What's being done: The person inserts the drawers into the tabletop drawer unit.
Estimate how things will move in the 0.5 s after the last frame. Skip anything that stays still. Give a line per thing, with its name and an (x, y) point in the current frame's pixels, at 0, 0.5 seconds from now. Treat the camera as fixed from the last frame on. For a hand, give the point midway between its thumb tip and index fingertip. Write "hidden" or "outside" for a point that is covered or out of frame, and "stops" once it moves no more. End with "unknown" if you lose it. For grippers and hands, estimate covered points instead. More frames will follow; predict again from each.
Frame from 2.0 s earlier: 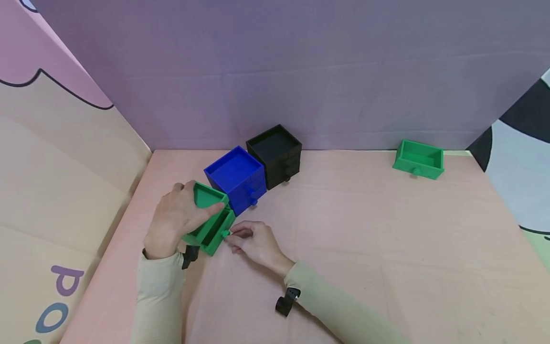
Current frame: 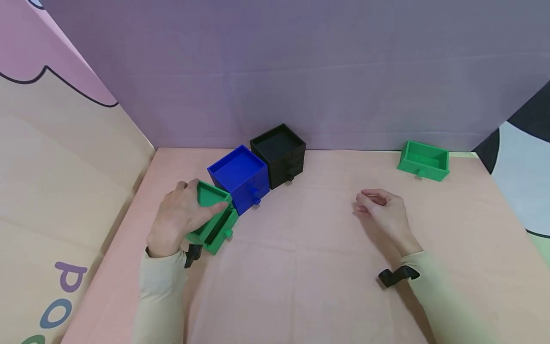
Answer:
right hand: (365, 193) (394, 184)

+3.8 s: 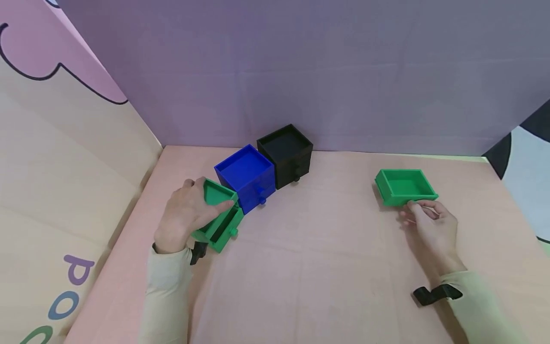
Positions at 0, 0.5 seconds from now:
green plastic drawer: (406, 187) (387, 196)
right hand: (417, 203) (402, 211)

